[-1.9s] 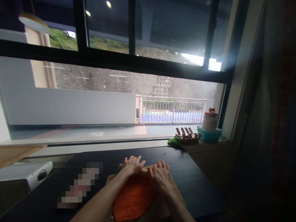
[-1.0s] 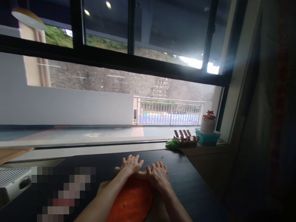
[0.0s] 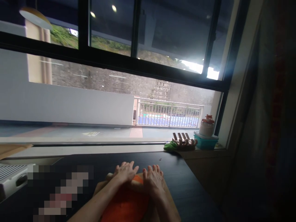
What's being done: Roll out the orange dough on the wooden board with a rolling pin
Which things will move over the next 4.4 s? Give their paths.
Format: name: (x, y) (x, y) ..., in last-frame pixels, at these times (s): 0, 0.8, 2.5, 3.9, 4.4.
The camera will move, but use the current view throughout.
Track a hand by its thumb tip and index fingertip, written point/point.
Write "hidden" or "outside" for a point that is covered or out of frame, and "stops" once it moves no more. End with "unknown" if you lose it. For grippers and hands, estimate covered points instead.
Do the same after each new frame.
wooden rolling pin: (135, 184) (134, 188) (125, 201) (129, 193) (122, 212)
right hand: (146, 172)/(147, 170) (145, 171)/(147, 169) (137, 202)/(139, 188) (137, 196)/(140, 186) (131, 216)/(131, 203)

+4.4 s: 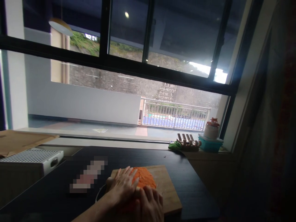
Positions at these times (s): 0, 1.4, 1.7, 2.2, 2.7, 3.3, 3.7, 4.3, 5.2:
wooden rolling pin: (133, 192) (132, 185) (132, 187) (130, 191) (131, 189) (131, 189) (133, 181) (133, 185) (132, 187)
left hand: (137, 178)/(136, 170) (136, 163)/(134, 156) (137, 163)/(136, 156) (135, 172)/(134, 163) (135, 171)/(132, 163) (134, 169)/(132, 163) (136, 160)/(135, 155) (135, 174)/(133, 166) (135, 176)/(134, 169)
right hand: (140, 194)/(140, 186) (144, 178)/(145, 169) (145, 175)/(146, 168) (142, 179)/(144, 171) (142, 180)/(143, 173) (141, 176)/(141, 173) (146, 164)/(145, 164) (146, 169)/(145, 167) (145, 171)/(144, 170)

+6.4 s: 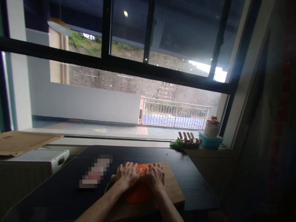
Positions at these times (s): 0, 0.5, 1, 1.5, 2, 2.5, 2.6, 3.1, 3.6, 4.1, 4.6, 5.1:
wooden rolling pin: (138, 179) (140, 172) (139, 173) (139, 172) (140, 170) (139, 173) (139, 171) (140, 170) (139, 172) (140, 169) (140, 172) (145, 167)
left hand: (141, 168)/(137, 165) (141, 157)/(137, 158) (140, 161)/(137, 161) (141, 162)/(139, 162) (141, 159)/(138, 159) (141, 164)/(138, 162) (141, 162)/(138, 161) (141, 160)/(138, 161) (140, 162)/(137, 164) (141, 160)/(137, 166) (140, 165)/(140, 161) (146, 156)/(142, 156)
right hand: (149, 168)/(148, 170) (150, 158)/(149, 159) (148, 162)/(148, 164) (148, 160)/(147, 164) (148, 158)/(147, 162) (146, 161)/(146, 165) (147, 159)/(146, 164) (148, 157)/(147, 163) (145, 161)/(145, 166) (146, 160)/(147, 163) (151, 169)/(152, 167) (153, 162)/(153, 165)

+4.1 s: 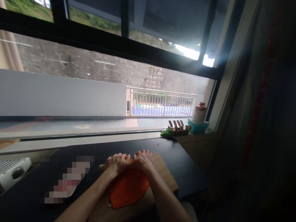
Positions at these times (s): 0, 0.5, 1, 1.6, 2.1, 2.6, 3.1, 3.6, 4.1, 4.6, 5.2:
wooden rolling pin: (128, 165) (129, 168) (134, 162) (126, 173) (126, 170) (122, 184) (126, 172) (116, 187) (123, 176) (119, 186) (125, 177)
left hand: (128, 156)/(125, 162) (128, 162)/(128, 157) (134, 150)/(131, 151) (124, 168)/(124, 162) (126, 153)/(124, 153) (119, 169)/(119, 164) (125, 155)/(120, 154) (112, 171)/(113, 164) (124, 160)/(120, 155) (115, 171)/(116, 164) (124, 157)/(118, 154)
right hand: (135, 155)/(136, 158) (141, 164)/(142, 161) (143, 155)/(143, 158) (136, 170)/(134, 168) (134, 161)/(134, 158) (126, 180)/(129, 170) (130, 169)/(129, 167) (120, 193)/(119, 180) (122, 179)/(126, 168) (113, 199)/(117, 184) (137, 163)/(134, 160)

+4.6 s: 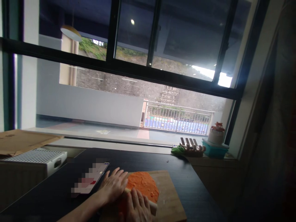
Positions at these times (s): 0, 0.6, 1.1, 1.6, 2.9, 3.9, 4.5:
wooden rolling pin: (128, 195) (134, 188) (125, 196) (131, 187) (132, 186) (132, 184) (129, 192)
left hand: (127, 179)/(127, 172) (135, 167)/(131, 163) (127, 177)/(125, 169) (134, 169)/(130, 162) (131, 165)/(129, 160) (131, 165)/(129, 160) (130, 178)/(129, 171)
right hand: (121, 207)/(127, 193) (147, 176)/(144, 172) (134, 189)/(134, 179) (145, 175)/(143, 169) (142, 168)/(142, 170) (143, 168)/(143, 169) (143, 181)/(142, 180)

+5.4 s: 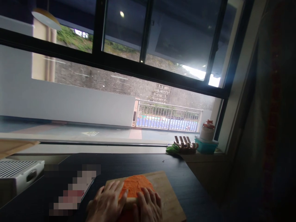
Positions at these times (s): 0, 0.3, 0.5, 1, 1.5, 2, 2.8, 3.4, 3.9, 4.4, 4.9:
wooden rolling pin: (128, 202) (128, 208) (127, 208) (127, 197) (125, 204) (127, 196) (127, 200) (125, 202) (125, 195) (127, 191) (127, 190)
left hand: (124, 192)/(124, 183) (122, 203)/(123, 189) (123, 201)/(123, 188) (126, 173)/(124, 166) (124, 182)/(121, 174) (125, 173)/(124, 167) (125, 179)/(123, 173) (128, 184)/(126, 177) (131, 180)/(129, 175) (131, 177)/(127, 171) (131, 177)/(129, 172)

